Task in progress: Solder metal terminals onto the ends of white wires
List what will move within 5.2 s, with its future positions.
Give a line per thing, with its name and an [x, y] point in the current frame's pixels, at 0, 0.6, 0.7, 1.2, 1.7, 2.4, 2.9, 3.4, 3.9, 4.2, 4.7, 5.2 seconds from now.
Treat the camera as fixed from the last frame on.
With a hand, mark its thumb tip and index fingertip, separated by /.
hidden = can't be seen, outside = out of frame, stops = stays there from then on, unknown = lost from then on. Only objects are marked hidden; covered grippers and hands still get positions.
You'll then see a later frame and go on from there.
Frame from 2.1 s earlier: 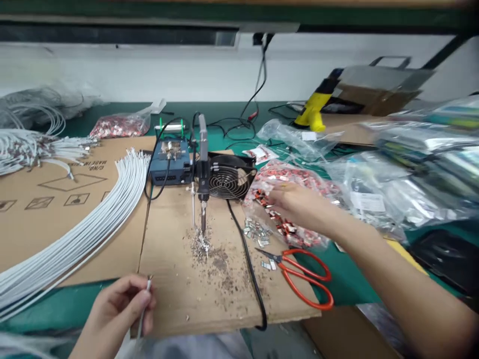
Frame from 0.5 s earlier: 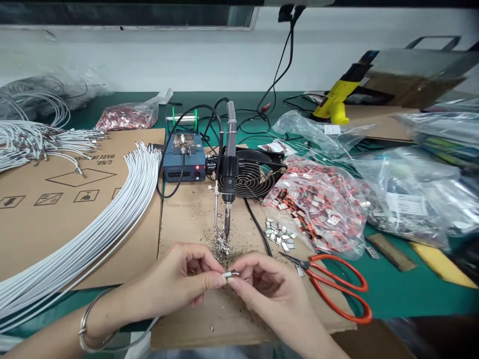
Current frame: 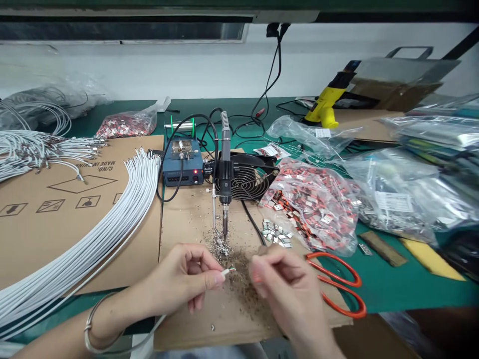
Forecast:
white cable: [159, 323] [161, 297] [162, 295] [163, 293] [164, 292] [166, 289] [165, 293] [166, 291] stops
orange and silver connector: [256, 274] [228, 240] [228, 241] [229, 240] [231, 240] [231, 240] [228, 240] [229, 241] stops
left hand: [232, 277]/[218, 280] [221, 249]/[223, 249] [222, 248]/[224, 250] [223, 245]/[225, 249] [222, 244]/[223, 249] [222, 245]/[222, 248] [222, 246]/[222, 250] [222, 246]/[223, 251] stops
right hand: [251, 259]/[255, 276] [227, 242]/[225, 240] [228, 241]/[225, 239] [227, 239]/[226, 239] [229, 241]/[226, 239] [230, 241]/[227, 236] [229, 240]/[227, 235] [230, 240]/[226, 236] [229, 240]/[226, 238] [228, 240]/[226, 237] [229, 242]/[226, 240] [231, 241]/[227, 241]

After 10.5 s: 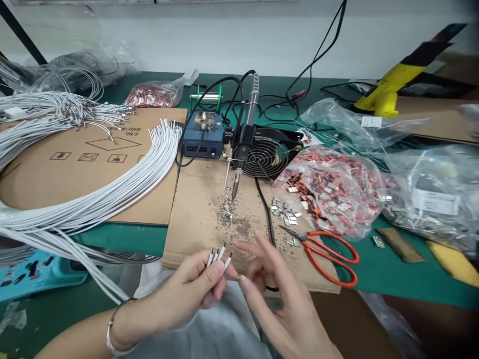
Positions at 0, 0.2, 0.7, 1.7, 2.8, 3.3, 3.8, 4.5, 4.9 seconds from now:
small bunch of white cables: [212, 269] [208, 274] [210, 280] [195, 283] [196, 272] [168, 228] [194, 203] [198, 201] [198, 202]
orange and silver connector: hidden hidden hidden hidden hidden hidden [292, 179] [237, 201] [237, 200]
left hand: [226, 261]/[230, 278] [223, 271]/[219, 290] [220, 283]/[223, 300] [227, 289]/[223, 297] [226, 273]/[222, 290] [205, 227]/[193, 233] [225, 202]/[219, 207] [228, 204]/[224, 210] [228, 204]/[224, 209]
right hand: [247, 276]/[246, 236] [235, 271]/[232, 266] [229, 280]/[231, 284] [226, 277]/[230, 287] [230, 276]/[234, 277] [300, 186]/[299, 189] [293, 185]/[289, 186] [235, 199]/[233, 202] [235, 198]/[234, 201]

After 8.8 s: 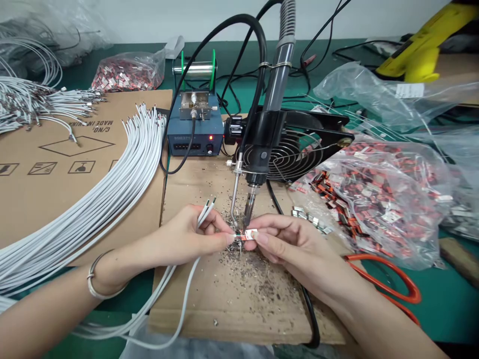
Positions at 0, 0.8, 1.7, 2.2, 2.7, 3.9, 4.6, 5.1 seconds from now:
small bunch of white cables: [192, 229] [193, 230] [193, 231] [193, 231] [194, 230] [192, 230] [193, 230] [203, 287]
orange and silver connector: [249, 234] [247, 234] [246, 234] [249, 237] [248, 236] [247, 233] [247, 233] [271, 305]
left hand: [237, 237]/[229, 242] [237, 239]/[227, 243] [236, 238]/[227, 242] [237, 239]/[229, 244] [236, 241]/[229, 245] [235, 235]/[227, 243] [237, 238]/[228, 246] [261, 316]/[245, 310]
right hand: [252, 234]/[243, 230] [246, 232]/[240, 228] [245, 234]/[241, 229] [250, 235]/[244, 233] [249, 235]/[245, 232] [251, 231]/[242, 226] [249, 233]/[243, 230] [273, 306]/[268, 299]

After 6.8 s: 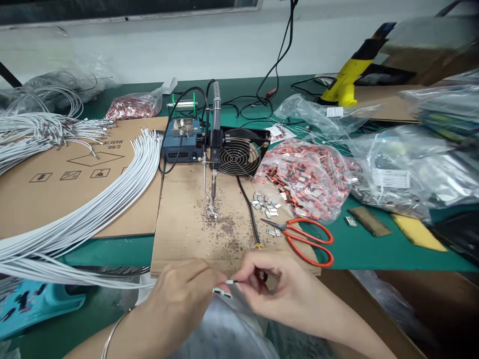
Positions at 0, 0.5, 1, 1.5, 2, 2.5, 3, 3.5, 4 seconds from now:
small bunch of white cables: [214, 289] [194, 278] [195, 277] [188, 274] [190, 276] [166, 264] [166, 249] [167, 223] [179, 210]
orange and silver connector: hidden hidden hidden hidden hidden hidden hidden [292, 185] [229, 203]
left hand: [214, 282]/[226, 286] [220, 276]/[217, 300] [215, 279]/[216, 305] [218, 275]/[213, 284] [218, 280]/[214, 294] [200, 256]/[195, 259] [197, 242]/[190, 249] [196, 216]/[187, 227] [206, 210]/[206, 212]
right hand: [238, 282]/[239, 292] [218, 286]/[216, 276] [226, 279]/[229, 284] [213, 268]/[217, 279] [218, 273]/[220, 279] [276, 199]/[272, 202] [289, 181]/[286, 186] [296, 183]/[294, 183] [228, 200]/[229, 200]

